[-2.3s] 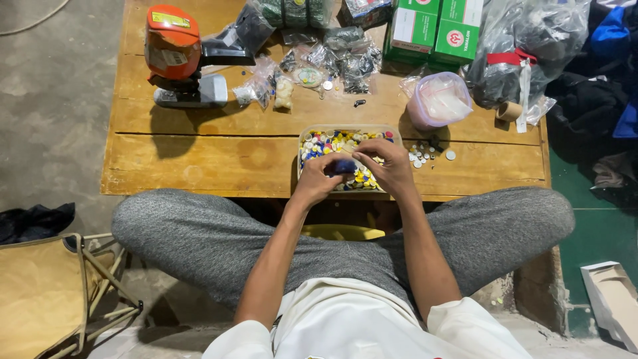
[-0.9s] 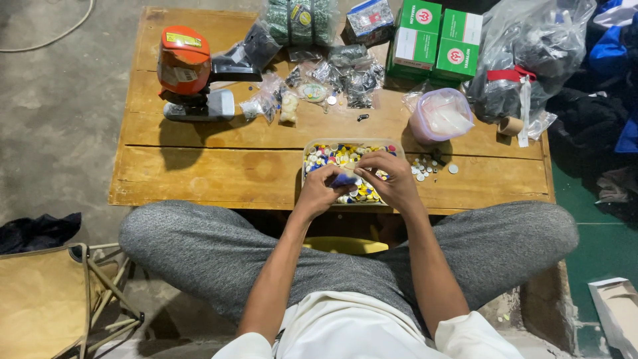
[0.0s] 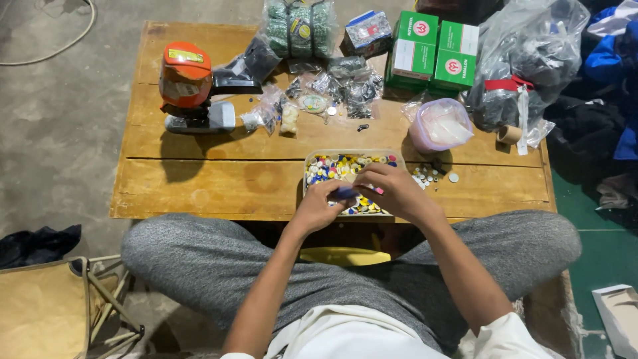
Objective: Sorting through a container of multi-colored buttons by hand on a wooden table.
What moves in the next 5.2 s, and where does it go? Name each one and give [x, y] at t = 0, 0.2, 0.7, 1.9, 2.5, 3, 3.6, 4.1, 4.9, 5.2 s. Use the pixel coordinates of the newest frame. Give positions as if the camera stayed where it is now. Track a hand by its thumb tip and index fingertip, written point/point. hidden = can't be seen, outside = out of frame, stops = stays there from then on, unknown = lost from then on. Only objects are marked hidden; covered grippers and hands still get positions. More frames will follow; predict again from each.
small clear bag of blue buttons: [346, 192] [342, 192] [351, 191] [337, 182] stops
left hand: [354, 202]/[355, 191] [349, 204]/[348, 191] [353, 204]/[357, 185] [354, 188]/[343, 172] [355, 188]/[346, 172] stops
right hand: [358, 189]/[354, 185] [360, 187]/[357, 184] [362, 189]/[355, 183] [357, 203]/[356, 186] [365, 193]/[365, 184] [366, 189]/[362, 182] [367, 186]/[363, 180] [369, 184]/[364, 178] [377, 185]/[366, 167] [374, 183]/[366, 173]

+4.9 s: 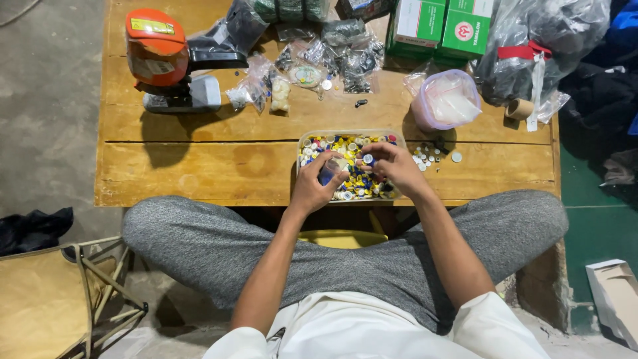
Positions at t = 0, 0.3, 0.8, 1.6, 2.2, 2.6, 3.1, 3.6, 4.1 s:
right hand: [374, 168]/[363, 149] [371, 165]/[362, 155] [366, 169]/[363, 161] [366, 161]/[363, 155] [368, 159]/[363, 151] [369, 157]/[365, 150] [367, 168]/[361, 161] [355, 171]/[352, 162] [353, 179]/[347, 172]

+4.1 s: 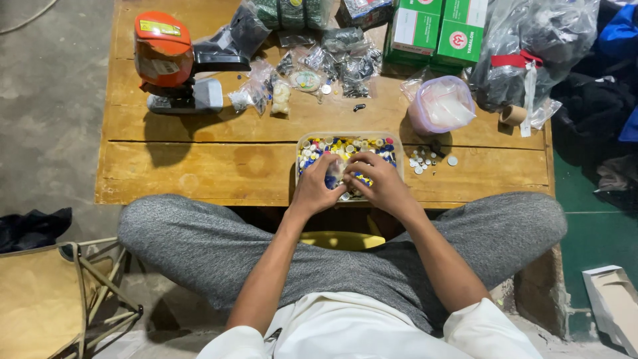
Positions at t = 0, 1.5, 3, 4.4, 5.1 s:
left hand: [348, 187]/[342, 162] [344, 186]/[344, 170] [352, 188]/[349, 177] [350, 195]/[345, 170] [349, 185]/[344, 167]

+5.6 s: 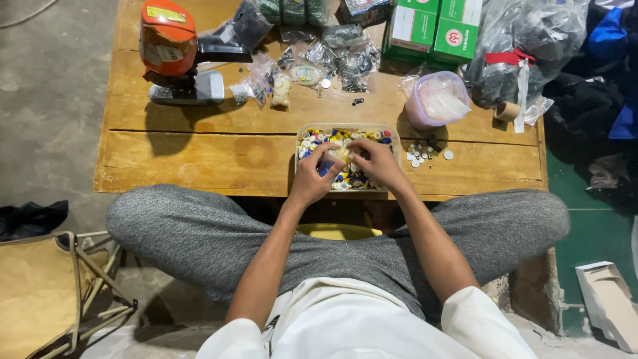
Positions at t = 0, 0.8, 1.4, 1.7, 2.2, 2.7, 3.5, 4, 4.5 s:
left hand: [346, 165]/[340, 149] [344, 160]/[334, 143] [344, 161]/[337, 146] [345, 162]/[338, 146] [346, 164]/[339, 148] [354, 172]/[345, 152] [344, 176]/[345, 152] [346, 176]/[349, 157] [350, 181]/[350, 157]

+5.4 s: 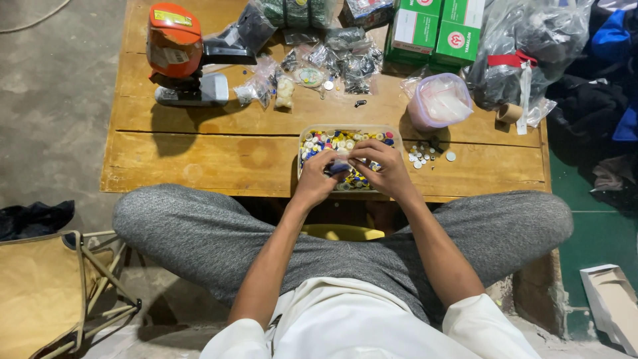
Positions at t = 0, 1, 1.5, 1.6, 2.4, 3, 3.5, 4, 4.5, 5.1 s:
small clear bag of blue buttons: [340, 165] [340, 166] [339, 166] [338, 165] [341, 171] [331, 163] stops
left hand: [350, 174]/[346, 160] [346, 174]/[344, 163] [347, 177]/[347, 167] [347, 175]/[346, 165] [353, 184]/[350, 150] [347, 165]/[339, 146] [342, 160]/[332, 141] [347, 161]/[336, 141] [349, 164]/[338, 144] [350, 165]/[339, 145]
right hand: [351, 159]/[347, 157] [349, 165]/[345, 160] [349, 163]/[346, 159] [348, 163]/[346, 159] [345, 167]/[352, 168] [356, 176]/[358, 156] [365, 148]/[357, 142] [368, 151]/[358, 144] [360, 159]/[355, 153] [363, 154]/[358, 146]

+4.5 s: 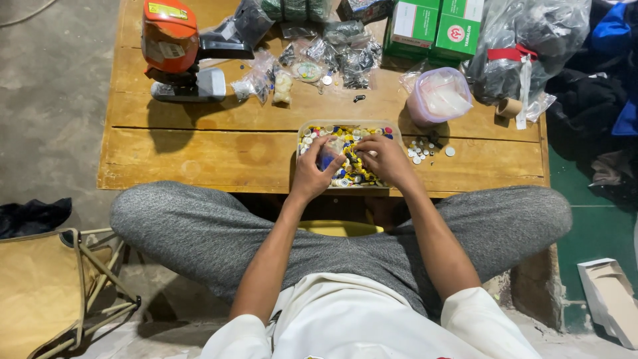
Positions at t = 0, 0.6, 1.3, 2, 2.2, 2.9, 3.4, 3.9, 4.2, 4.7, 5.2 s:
small clear bag of blue buttons: [329, 156] [330, 156] [337, 162] [335, 162] [333, 160] [334, 161] [336, 163] [338, 163] [342, 160] stops
left hand: [348, 159]/[337, 139] [349, 160]/[338, 140] [357, 172]/[349, 145] [353, 167]/[345, 145] [353, 165]/[345, 145] [354, 166]/[345, 145] [356, 174]/[346, 146] [352, 174]/[350, 153] [348, 171]/[351, 155] stops
right hand: [360, 155]/[355, 148] [363, 149]/[358, 141] [353, 155]/[349, 146] [367, 141]/[362, 133] [369, 139]/[368, 125] [367, 140]/[366, 132] [351, 153]/[348, 148] [351, 158]/[349, 154] [357, 153]/[352, 147] [359, 155]/[353, 149] [362, 150]/[356, 141]

